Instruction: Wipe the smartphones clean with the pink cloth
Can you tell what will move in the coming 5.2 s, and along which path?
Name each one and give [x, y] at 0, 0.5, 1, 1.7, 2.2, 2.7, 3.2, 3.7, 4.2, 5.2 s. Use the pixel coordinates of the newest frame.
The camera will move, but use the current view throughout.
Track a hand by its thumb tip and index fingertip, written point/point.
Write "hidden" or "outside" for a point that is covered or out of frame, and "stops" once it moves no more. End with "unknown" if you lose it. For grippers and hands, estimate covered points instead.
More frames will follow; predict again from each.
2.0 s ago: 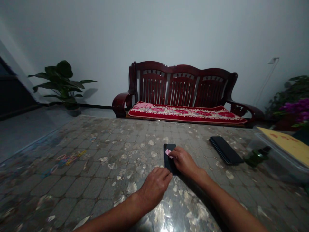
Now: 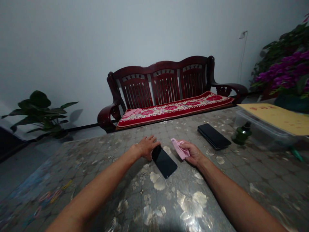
pink cloth: hidden [177, 146] [170, 148] [166, 150] [165, 150] [166, 151] [167, 151] [168, 151] [167, 153] [160, 157]
left hand: [148, 159]/[160, 146] [151, 171]/[149, 158] [152, 173]/[153, 160] stops

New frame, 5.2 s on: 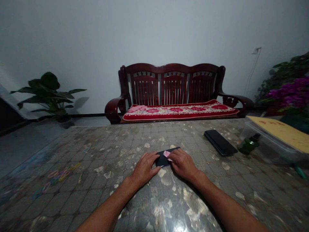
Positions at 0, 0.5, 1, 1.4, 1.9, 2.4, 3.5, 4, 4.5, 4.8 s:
pink cloth: [167, 154] [165, 153] [164, 157] [168, 156] [172, 153] [174, 154] [168, 151] [163, 159] [163, 161] [176, 150]
right hand: [173, 160]/[167, 158] [171, 158]/[166, 157] [170, 163]/[166, 162] [173, 162]/[169, 162] [177, 160]/[172, 158] [181, 159]/[176, 160] [174, 157]/[169, 156] [170, 164]/[166, 165] [171, 166]/[166, 167] [182, 155]/[177, 155]

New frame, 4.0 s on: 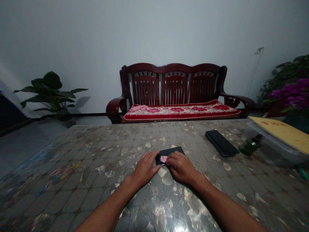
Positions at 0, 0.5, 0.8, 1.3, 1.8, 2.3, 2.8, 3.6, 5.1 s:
pink cloth: [164, 159] [163, 161] [177, 150] [173, 151] [173, 150] [173, 151] [173, 150] [164, 150] [164, 151]
left hand: [158, 166]/[160, 154] [158, 166]/[160, 154] [158, 167]/[162, 155] [157, 167]/[162, 156] [158, 165]/[162, 156] [159, 165]/[162, 160] stops
right hand: [171, 164]/[167, 165] [171, 166]/[167, 167] [183, 155]/[177, 155] [180, 157]/[174, 156] [178, 154]/[172, 151] [178, 152]/[174, 153] [177, 151]/[173, 153] [168, 150]/[164, 152] [169, 151]/[164, 153]

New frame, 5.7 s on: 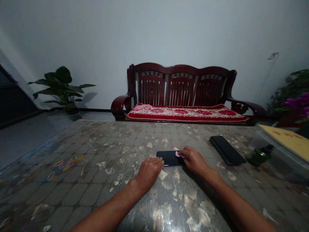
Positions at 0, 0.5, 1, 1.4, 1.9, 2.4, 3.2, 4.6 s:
pink cloth: [179, 154] [180, 154] [179, 151] [175, 156] [177, 153] [183, 149] [176, 152] [169, 152]
left hand: [161, 166]/[163, 165] [161, 166]/[163, 164] [160, 167]/[163, 155] [160, 166]/[162, 155] [162, 167]/[160, 159] [164, 171]/[160, 162] [165, 173]/[167, 169] [167, 169]/[170, 170]
right hand: [184, 157]/[178, 157] [185, 158]/[179, 157] [185, 155]/[179, 154] [180, 158]/[175, 158] [181, 156]/[174, 155] [186, 151]/[181, 147] [182, 155]/[175, 154] [175, 153]/[168, 153]

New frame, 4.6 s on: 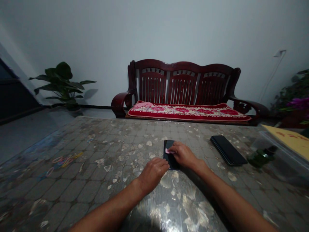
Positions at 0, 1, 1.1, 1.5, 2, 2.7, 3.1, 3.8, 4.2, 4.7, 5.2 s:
pink cloth: [168, 151] [164, 150] [165, 149] [164, 151] [166, 142] [166, 149] [167, 147] [168, 153] [173, 156] [187, 153] [186, 153]
left hand: [166, 168]/[169, 169] [167, 167]/[169, 169] [167, 167]/[169, 169] [167, 168]/[169, 169] [168, 168]/[169, 169] [168, 168]/[169, 169] [168, 167]/[169, 168] [168, 167]/[169, 169] [168, 168]/[169, 170] [157, 149]/[168, 145] [162, 144]/[176, 142]
right hand: [175, 151]/[168, 152] [170, 149]/[164, 151] [171, 148]/[165, 150] [171, 151]/[165, 152] [171, 144]/[165, 145] [171, 151]/[166, 151] [172, 150]/[167, 150] [173, 156]/[168, 157] [177, 158]/[171, 159] [184, 148]/[182, 145] [184, 148]/[181, 145]

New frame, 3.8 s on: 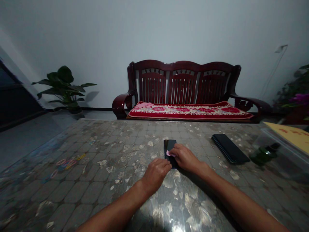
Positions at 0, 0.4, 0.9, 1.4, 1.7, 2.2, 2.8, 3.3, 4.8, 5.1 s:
pink cloth: [169, 153] [175, 156] [188, 153] [187, 153] [187, 153] [188, 153] [187, 150] [179, 149] [176, 151] [174, 150]
left hand: [169, 167]/[171, 169] [170, 168]/[170, 170] [158, 149]/[169, 145] [163, 144]/[177, 142] [158, 147]/[170, 140] [156, 158]/[158, 148] [160, 166]/[163, 151] [158, 167]/[162, 155] [161, 168]/[163, 156] [162, 168]/[164, 156]
right hand: [174, 155]/[170, 157] [178, 158]/[172, 159] [185, 147]/[183, 144] [185, 147]/[182, 145] [185, 148]/[182, 145] [185, 147]/[182, 144] [185, 148]/[182, 147] [185, 153]/[179, 152] [181, 155]/[176, 155] [179, 153]/[174, 154]

